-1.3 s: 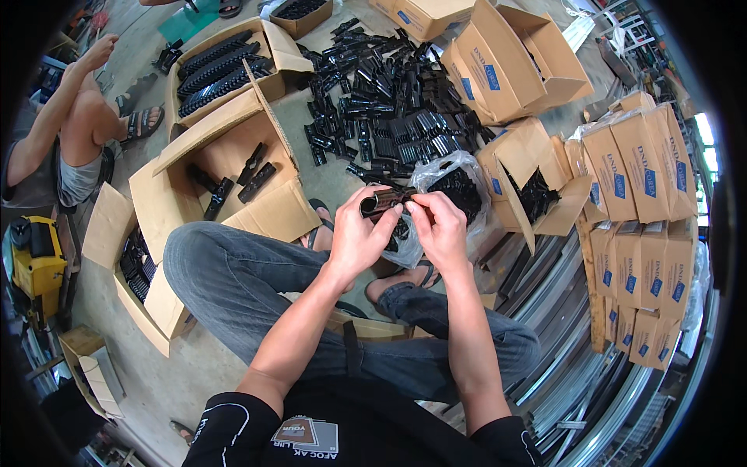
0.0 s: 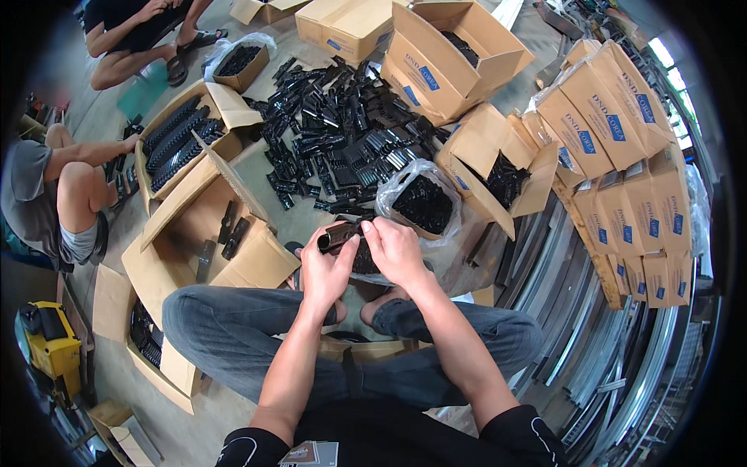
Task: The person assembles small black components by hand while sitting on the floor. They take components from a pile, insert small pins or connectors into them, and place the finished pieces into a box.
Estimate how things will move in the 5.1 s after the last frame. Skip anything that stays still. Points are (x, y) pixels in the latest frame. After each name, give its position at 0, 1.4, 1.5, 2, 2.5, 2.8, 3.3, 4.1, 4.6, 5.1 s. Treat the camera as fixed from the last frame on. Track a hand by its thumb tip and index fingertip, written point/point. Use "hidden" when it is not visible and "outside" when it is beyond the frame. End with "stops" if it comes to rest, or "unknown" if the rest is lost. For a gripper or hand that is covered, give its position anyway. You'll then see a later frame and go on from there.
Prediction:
black tubular metal joint: (344, 235) (343, 235) (344, 234) (341, 233) (337, 231) (341, 233) (338, 233) (334, 232) (273, 221) (199, 223)
left hand: (352, 240)/(345, 228) (356, 240)/(351, 232) (356, 241)/(352, 234) (353, 238)/(350, 235) (350, 235)/(350, 233) (354, 239)/(355, 234) (353, 238)/(355, 232) (348, 236)/(351, 231) (279, 227)/(281, 224) (207, 227)/(209, 225)
right hand: (367, 226)/(377, 235) (372, 224)/(377, 227) (373, 222)/(381, 229) (367, 227)/(377, 228) (367, 231)/(375, 228) (367, 229)/(379, 229) (362, 232)/(378, 231) (364, 236)/(377, 236) (370, 235)/(384, 230) (327, 237)/(332, 230)

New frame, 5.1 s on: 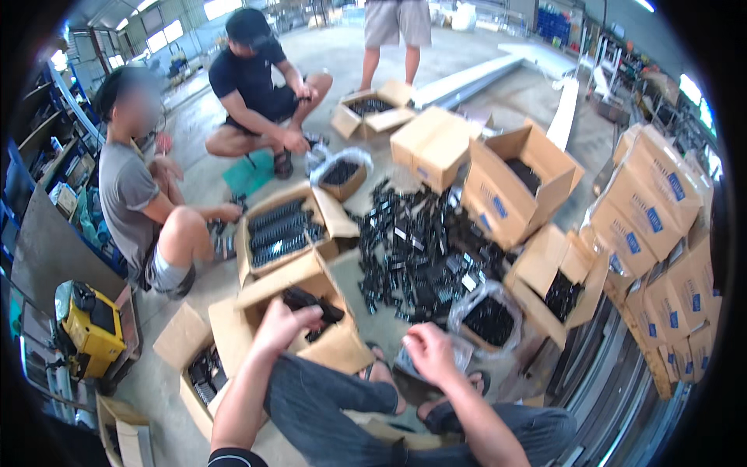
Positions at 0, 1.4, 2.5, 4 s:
black tubular metal joint: (312, 305) (382, 325) hidden (327, 325)
left hand: (319, 309)/(319, 309) (390, 331)/(390, 333) (304, 329)/(301, 323) (426, 320)/(418, 310)
right hand: (409, 338)/(414, 333) (400, 340)/(406, 335) (440, 364)/(444, 361) (432, 367)/(435, 365)

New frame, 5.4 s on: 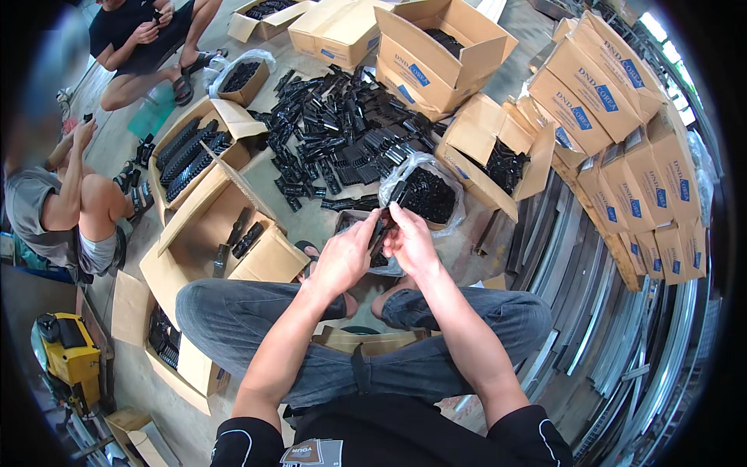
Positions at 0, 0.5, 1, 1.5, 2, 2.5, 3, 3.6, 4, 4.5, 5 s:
black tubular metal joint: (381, 229) (387, 235) (381, 225) (377, 226) (378, 228) (379, 231) (381, 231) (381, 232) (380, 232) (371, 230) (327, 207)
left hand: (367, 246)/(374, 211) (378, 263)/(378, 220) (375, 242)/(374, 224) (376, 244)/(380, 238) (371, 241)/(371, 228) (375, 245)/(371, 229) (380, 249)/(376, 233) (380, 255)/(381, 245) (379, 259)/(378, 248) (371, 251)/(374, 240) (329, 221)/(334, 220)
right hand: (398, 205)/(386, 216) (402, 207)/(389, 217) (383, 217)/(376, 220) (378, 218)/(374, 223) (378, 218)/(374, 223) (378, 220)/(374, 223) (381, 219)/(378, 223) (378, 224)/(377, 229) (375, 227)/(373, 229) (414, 195)/(390, 213) (378, 264)/(380, 252)

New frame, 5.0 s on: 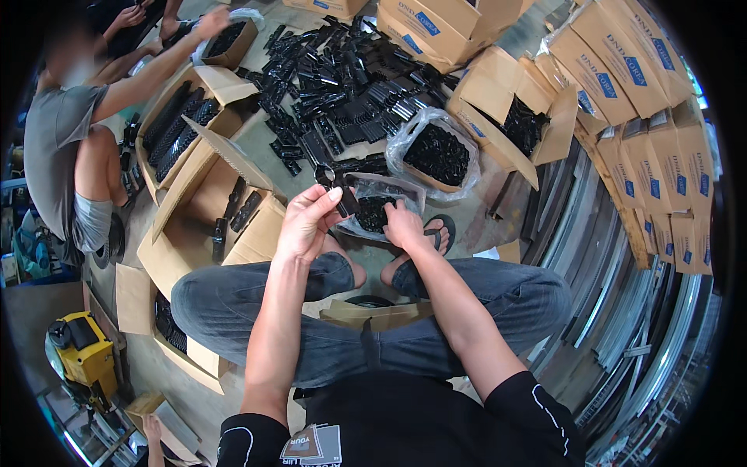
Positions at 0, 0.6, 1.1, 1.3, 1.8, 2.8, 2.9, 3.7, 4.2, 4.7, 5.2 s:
black tubular metal joint: (329, 175) (338, 176) (340, 176) (338, 175) (343, 178) (362, 175) (364, 174) (377, 178) (377, 181) (368, 184) (359, 188)
left hand: (333, 192)/(338, 189) (341, 194)/(343, 193) (343, 193)/(346, 193) (341, 194)/(345, 192) (344, 198)/(355, 188) (372, 200)/(362, 184) (373, 200)/(362, 184) (381, 206)/(365, 183) (383, 210)/(368, 182) (378, 212)/(367, 185) (374, 213)/(363, 189)
right hand: (388, 228)/(390, 215) (384, 221)/(384, 219) (395, 192)/(393, 197) (411, 171)/(410, 181) (427, 159)/(429, 147) (381, 181)/(382, 177) (380, 182)/(382, 178) (391, 184)/(387, 183) (392, 183)/(387, 185) (387, 186)/(382, 189) (379, 191)/(377, 191)

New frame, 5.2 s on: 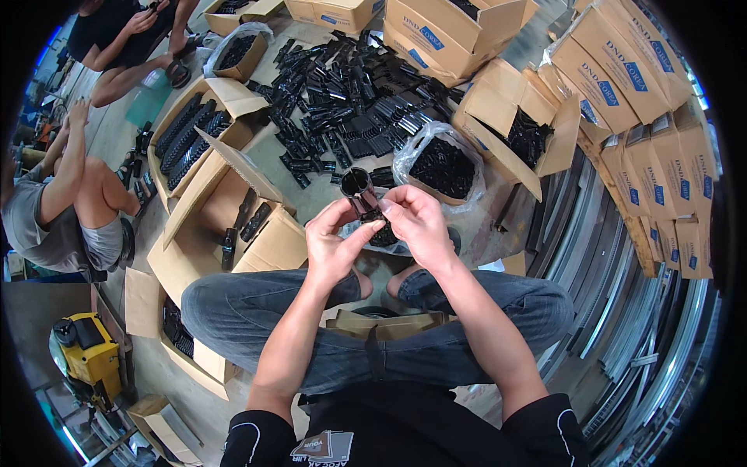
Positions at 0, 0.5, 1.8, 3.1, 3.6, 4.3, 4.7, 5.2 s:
left hand: (378, 225)/(368, 203) (370, 223)/(358, 201) (378, 214)/(377, 220) (371, 210)/(361, 209) (377, 218)/(357, 205) stops
right hand: (384, 204)/(382, 204) (373, 211)/(375, 216) (418, 206)/(412, 208) (394, 196)/(393, 199) (379, 217)/(377, 205) (378, 215)/(382, 207) stops

